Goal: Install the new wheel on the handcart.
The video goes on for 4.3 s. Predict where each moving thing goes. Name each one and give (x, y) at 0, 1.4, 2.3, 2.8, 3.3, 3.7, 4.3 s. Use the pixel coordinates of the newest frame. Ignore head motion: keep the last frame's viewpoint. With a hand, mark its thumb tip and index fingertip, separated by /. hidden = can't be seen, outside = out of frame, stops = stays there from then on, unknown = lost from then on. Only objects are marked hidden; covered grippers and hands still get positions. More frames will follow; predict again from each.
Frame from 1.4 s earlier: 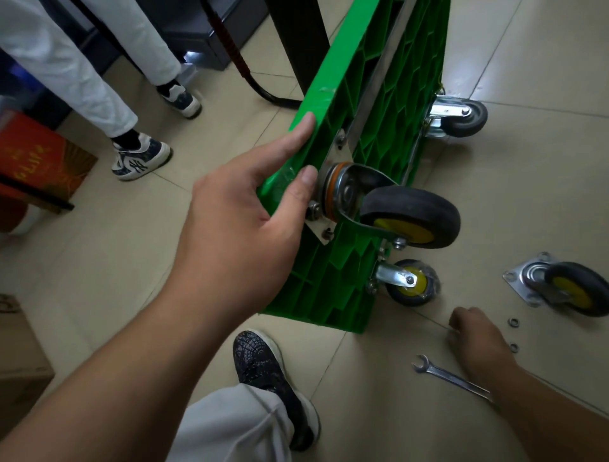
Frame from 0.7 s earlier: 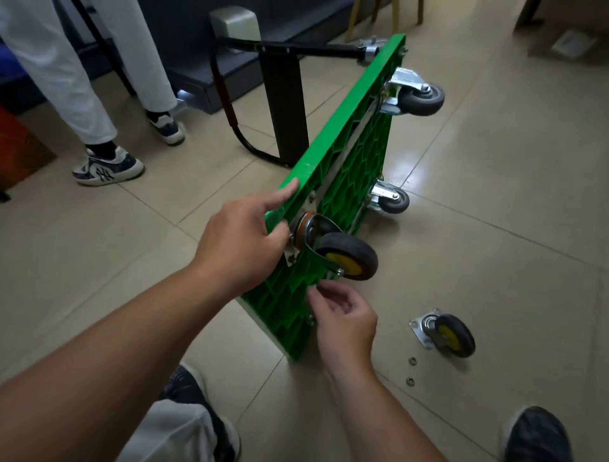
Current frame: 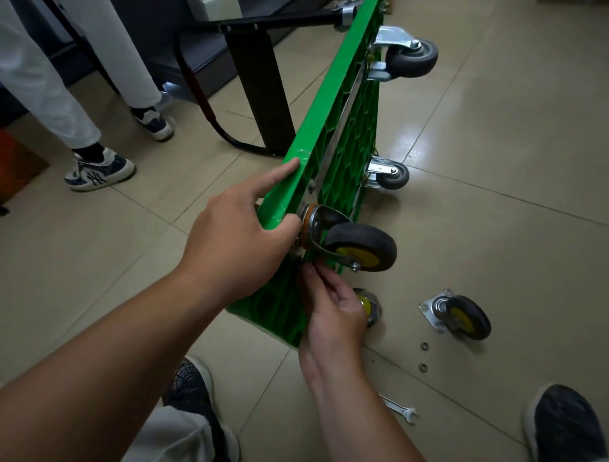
silver open-end wrench: (392, 405) (392, 405) (392, 405) (392, 405) (392, 405) (392, 405) (369, 392)
right hand: (302, 270)/(307, 261) (305, 256)/(304, 270) (297, 276)/(310, 264) (294, 285)/(300, 276) (307, 293)/(308, 307) (381, 405)/(390, 373) (390, 402)/(382, 392)

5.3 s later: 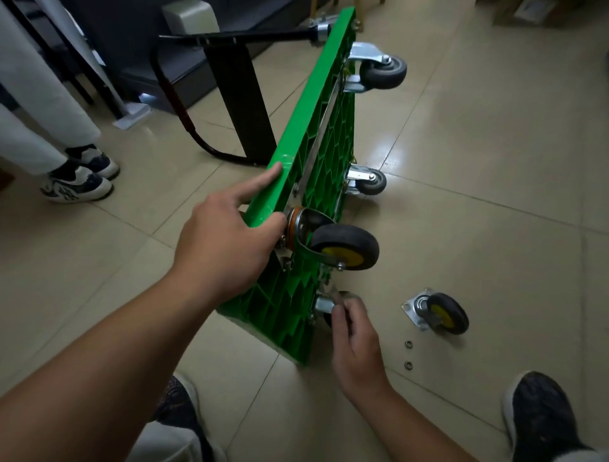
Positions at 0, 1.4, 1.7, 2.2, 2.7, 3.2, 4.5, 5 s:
silver open-end wrench: (341, 307) (275, 357) (310, 414) (309, 280) (293, 288) (303, 341) (300, 314) (305, 306)
right hand: (335, 307)/(326, 313) (287, 281)/(278, 320) (318, 331)/(323, 368) (309, 288)/(302, 289) (296, 300)/(286, 310) (309, 337)/(285, 364) (290, 289)/(293, 335) (304, 303)/(289, 345)

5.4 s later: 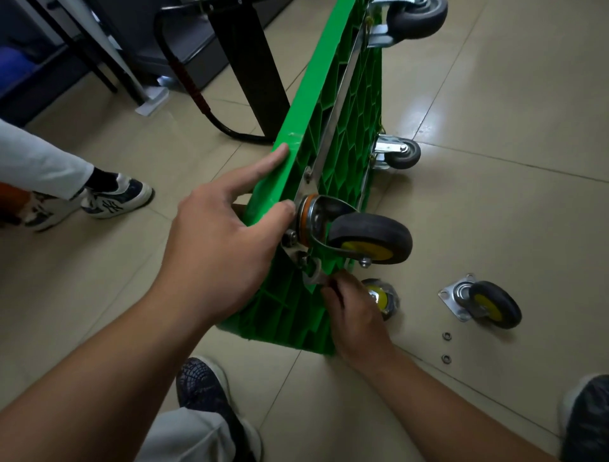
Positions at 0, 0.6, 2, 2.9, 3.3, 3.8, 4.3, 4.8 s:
silver open-end wrench: (327, 282) (318, 284) (324, 308) (324, 269) (318, 274) (317, 296) (350, 301) (329, 277)
right hand: (324, 282)/(323, 290) (311, 288)/(306, 298) (317, 315)/(313, 338) (319, 268)/(315, 270) (309, 276)/(310, 301) (308, 284)/(305, 323) (348, 310)/(350, 316) (331, 277)/(320, 283)

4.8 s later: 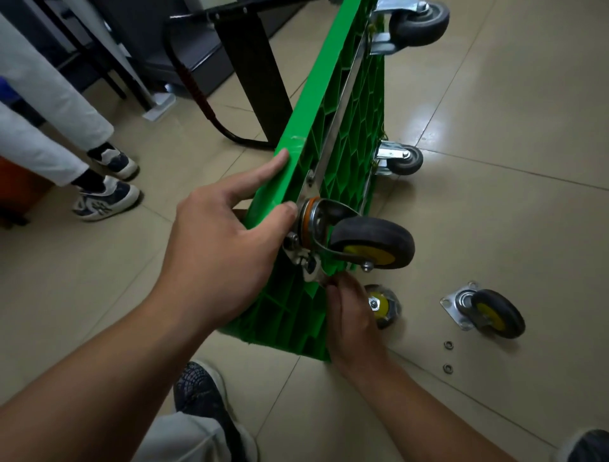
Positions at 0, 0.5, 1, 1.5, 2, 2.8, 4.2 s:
silver open-end wrench: (327, 281) (317, 281) (304, 330) (350, 303) (320, 299) (308, 323) (319, 282)
left hand: (293, 202)/(287, 144) (290, 198)/(285, 142) (296, 199)/(292, 140) (292, 200)/(286, 143) (297, 201)/(292, 145) (303, 193)/(295, 137) (296, 193)/(290, 136)
right hand: (329, 282)/(318, 287) (322, 284)/(310, 293) (312, 284)/(293, 333) (358, 317)/(342, 304) (329, 305)/(314, 295) (312, 289)/(289, 316) (318, 285)/(308, 299)

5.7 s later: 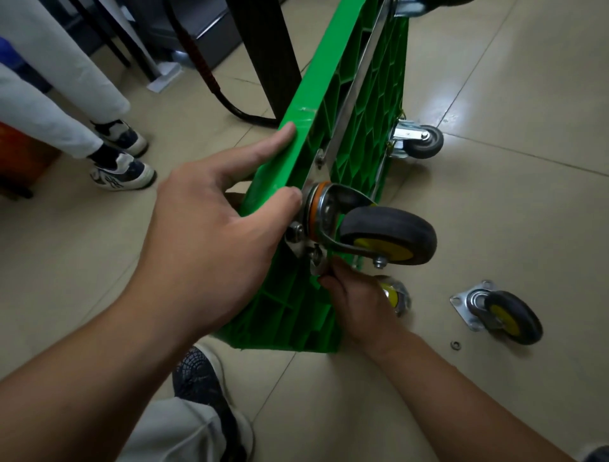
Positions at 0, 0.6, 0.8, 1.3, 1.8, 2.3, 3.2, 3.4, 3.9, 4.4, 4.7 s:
silver open-end wrench: (325, 270) (317, 328) (329, 320) (341, 273) (322, 265) (325, 321) (337, 275) (328, 266) (324, 282) (319, 298) (347, 298)
left hand: (295, 187)/(293, 117) (305, 184)/(300, 110) (301, 186)/(290, 106) (298, 189)/(289, 109) (287, 191)/(288, 115) (295, 188)/(286, 117) (288, 191)/(283, 127) (289, 192)/(285, 128) (302, 188)/(289, 119) (298, 187)/(287, 120) (297, 189)/(286, 123)
right hand: (321, 274)/(316, 275) (312, 273)/(307, 330) (327, 325)/(318, 359) (336, 271)/(338, 278) (317, 268)/(312, 269) (316, 262)/(313, 301) (339, 282)/(331, 271) (329, 270)/(321, 262) (319, 291)/(315, 310) (320, 293)/(314, 346) (342, 306)/(341, 313)

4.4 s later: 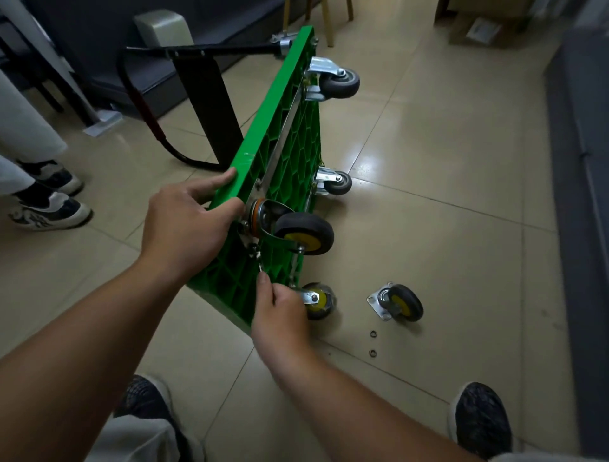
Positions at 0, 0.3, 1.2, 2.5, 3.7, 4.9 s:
silver open-end wrench: (262, 274) (282, 280) (264, 269) (264, 264) (285, 277) (257, 271)
left hand: (246, 197)/(238, 160) (245, 199)/(237, 161) (241, 200)/(236, 163) (246, 204)/(241, 170) (239, 199)/(232, 160) (239, 201)/(229, 169)
right hand: (262, 271)/(260, 307) (278, 281)/(279, 294) (264, 271)/(259, 281) (262, 263)/(258, 268) (280, 279)/(274, 307) (256, 277)/(242, 295)

